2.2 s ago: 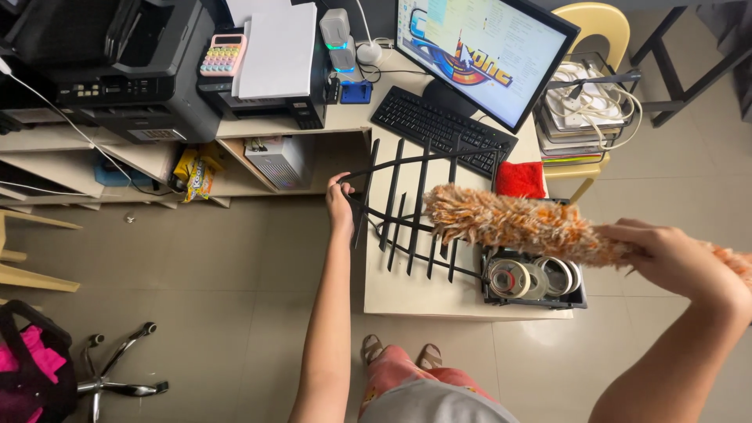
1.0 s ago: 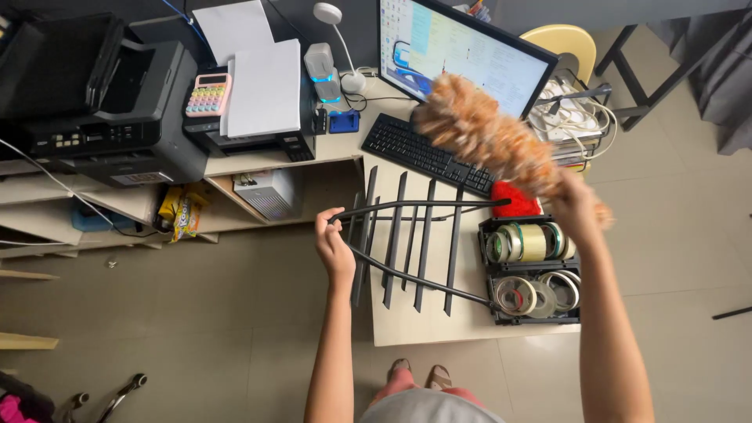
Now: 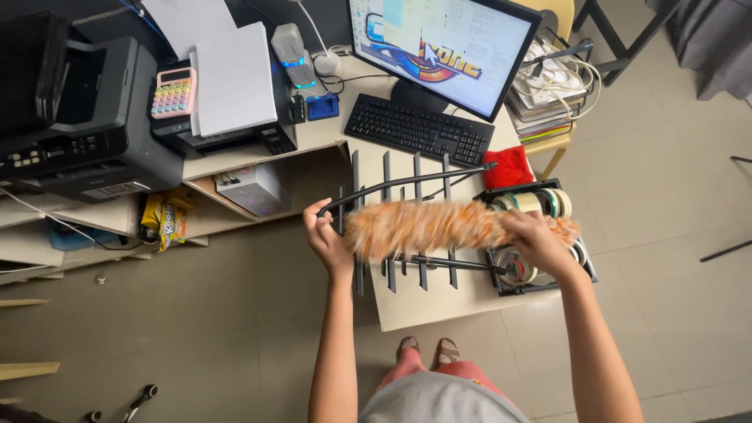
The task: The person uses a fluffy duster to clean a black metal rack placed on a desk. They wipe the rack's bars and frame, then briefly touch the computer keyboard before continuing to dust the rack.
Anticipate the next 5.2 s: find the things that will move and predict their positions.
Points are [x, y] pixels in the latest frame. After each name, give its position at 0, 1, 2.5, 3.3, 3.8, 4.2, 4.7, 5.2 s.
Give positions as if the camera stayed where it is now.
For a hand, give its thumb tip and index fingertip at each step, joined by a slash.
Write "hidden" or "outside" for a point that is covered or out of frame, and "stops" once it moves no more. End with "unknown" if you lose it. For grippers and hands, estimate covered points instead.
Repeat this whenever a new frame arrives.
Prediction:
orange and white fluffy duster: [458, 226] [528, 236] [537, 260] [514, 301] [486, 291] [456, 305] [381, 303] [372, 277]
black metal rack: [409, 219] [417, 219] [446, 212] [486, 254] [466, 280] [453, 271] [451, 255] [442, 245]
left hand: [318, 217]/[329, 203] [431, 292]/[446, 283] [392, 265]/[396, 268] [390, 296]/[391, 298] [363, 288]/[369, 297] [349, 275]/[358, 273] [339, 263]/[345, 260] [338, 263]/[347, 259]
right hand: [516, 241]/[498, 225] [535, 285]/[536, 268] [560, 306]/[559, 279] [559, 341]/[548, 314] [533, 331]/[526, 302] [488, 348]/[483, 315] [391, 339]/[390, 308] [382, 311]/[381, 292]

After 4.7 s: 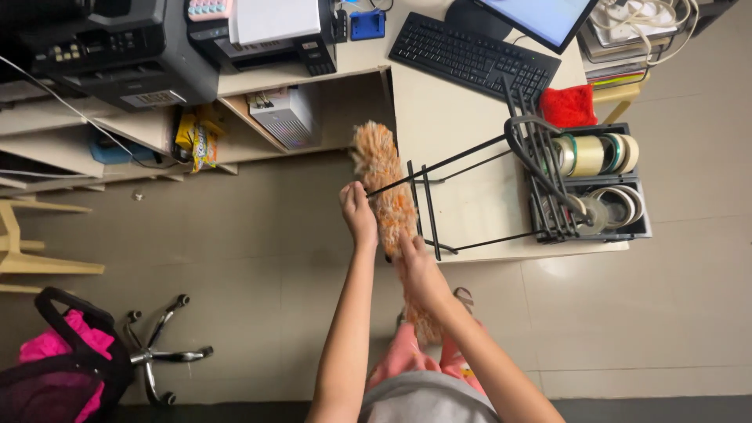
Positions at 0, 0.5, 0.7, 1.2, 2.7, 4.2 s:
orange and white fluffy duster: [396, 223] [389, 201] [394, 237] [449, 209] [451, 221] [402, 216]
black metal rack: [470, 188] [462, 177] [466, 173] [470, 189] [464, 186] [456, 161]
left hand: [356, 185]/[362, 184] [355, 186]/[363, 184] [350, 188]/[358, 185] [357, 181]/[366, 178] [354, 177]/[361, 176] [352, 170]/[362, 170]
right hand: [402, 258]/[404, 230] [394, 234]/[395, 216] [406, 288]/[400, 247] [458, 257]/[472, 227] [451, 258]/[462, 231] [417, 250]/[418, 227]

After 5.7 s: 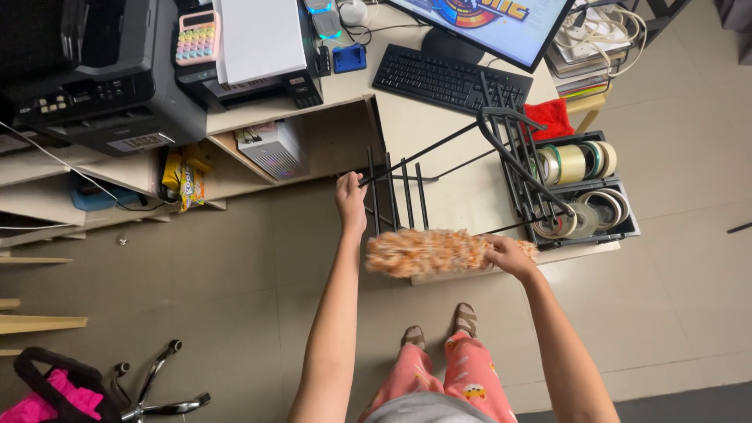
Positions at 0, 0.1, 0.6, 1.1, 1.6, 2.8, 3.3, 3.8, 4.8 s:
orange and white fluffy duster: [447, 250] [454, 230] [437, 202] [414, 220] [450, 231] [428, 183] [428, 273] [421, 260] [472, 270]
black metal rack: [452, 179] [454, 180] [455, 179] [454, 177] [455, 178] [454, 170] [455, 171] [449, 171] [450, 160]
left hand: [351, 176]/[356, 173] [353, 176]/[358, 174] [350, 176]/[355, 173] [353, 175]/[357, 172] [352, 173]/[358, 170] [355, 170]/[362, 169] [353, 167]/[362, 166] [356, 165]/[364, 164] [358, 162]/[366, 160]
right hand: [485, 253]/[473, 245] [485, 241]/[478, 238] [453, 223]/[456, 216] [419, 242]/[420, 233] [448, 252]/[450, 241] [432, 210]/[433, 187] [439, 321]/[440, 295] [428, 308]/[429, 282] [461, 302]/[475, 280]

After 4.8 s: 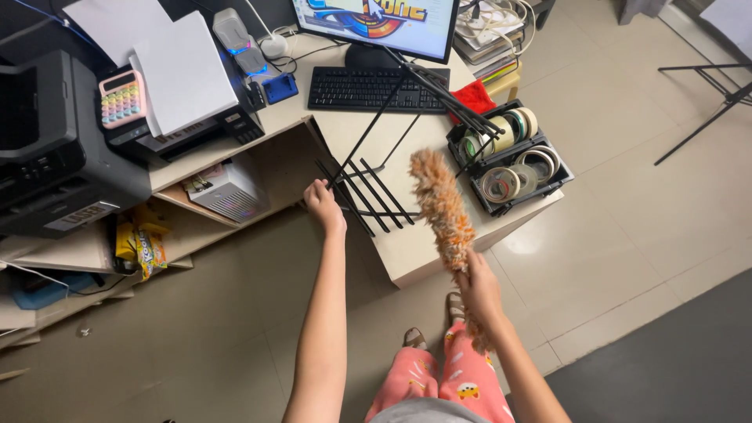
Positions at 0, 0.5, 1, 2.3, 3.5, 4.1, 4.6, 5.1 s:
orange and white fluffy duster: [455, 241] [415, 243] [410, 231] [419, 220] [441, 214] [415, 187] [402, 176] [429, 201]
right hand: [456, 273]/[461, 249] [428, 271]/[426, 254] [426, 256]/[423, 241] [434, 240]/[429, 221] [461, 232]/[456, 218] [427, 196]/[418, 184] [411, 185]/[402, 173] [445, 217]/[441, 203]

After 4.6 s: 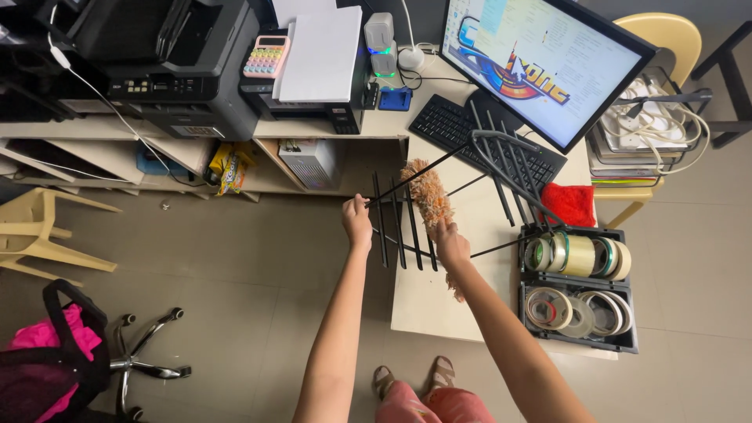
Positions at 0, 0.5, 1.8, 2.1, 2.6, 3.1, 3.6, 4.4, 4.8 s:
orange and white fluffy duster: [438, 223] [444, 262] [471, 320] [473, 323] [487, 318] [498, 323] [496, 266] [482, 248] [489, 306]
black metal rack: [456, 197] [456, 201] [435, 206] [432, 231] [443, 238] [433, 236] [414, 231] [402, 221] [400, 218]
left hand: [358, 196]/[367, 201] [362, 193]/[370, 199] [355, 193]/[361, 207] [361, 187]/[358, 203] [471, 172]/[464, 187] [468, 186]/[460, 177] [475, 186]/[467, 180] [483, 192]/[477, 183] [482, 187]/[475, 182]
right hand: [441, 235]/[440, 220] [448, 285]/[454, 271] [475, 347]/[483, 323] [481, 350]/[486, 325] [491, 347]/[502, 323] [497, 352]/[511, 323] [491, 285]/[500, 267] [477, 251]/[487, 239] [493, 323]/[495, 308]

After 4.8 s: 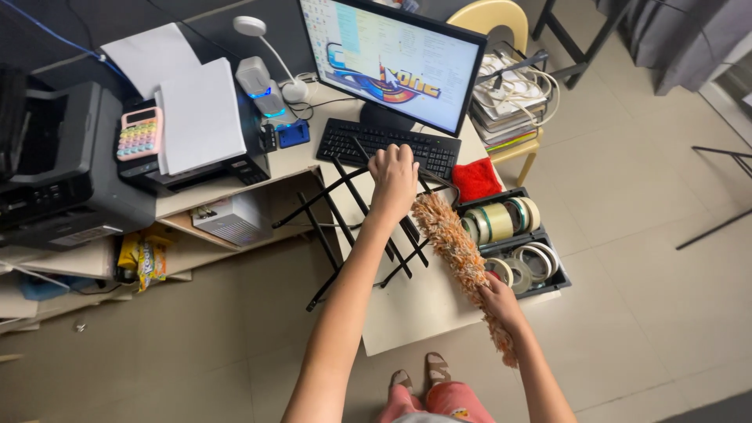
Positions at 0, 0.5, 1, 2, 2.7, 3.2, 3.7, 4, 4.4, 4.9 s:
orange and white fluffy duster: [468, 270] [438, 231] [478, 294] [488, 332] [493, 354] [467, 273] [459, 264] [453, 247] [442, 242] [420, 211]
black metal rack: [362, 221] [362, 225] [368, 221] [386, 219] [382, 221] [378, 217] [382, 216] [379, 212] [378, 212] [370, 217]
right hand: [478, 284]/[473, 270] [439, 234]/[433, 226] [489, 312]/[484, 295] [502, 350]/[499, 327] [506, 369]/[501, 349] [475, 288]/[479, 269] [467, 289]/[465, 270] [454, 262]/[454, 244] [449, 259]/[449, 246] [417, 222]/[422, 209]

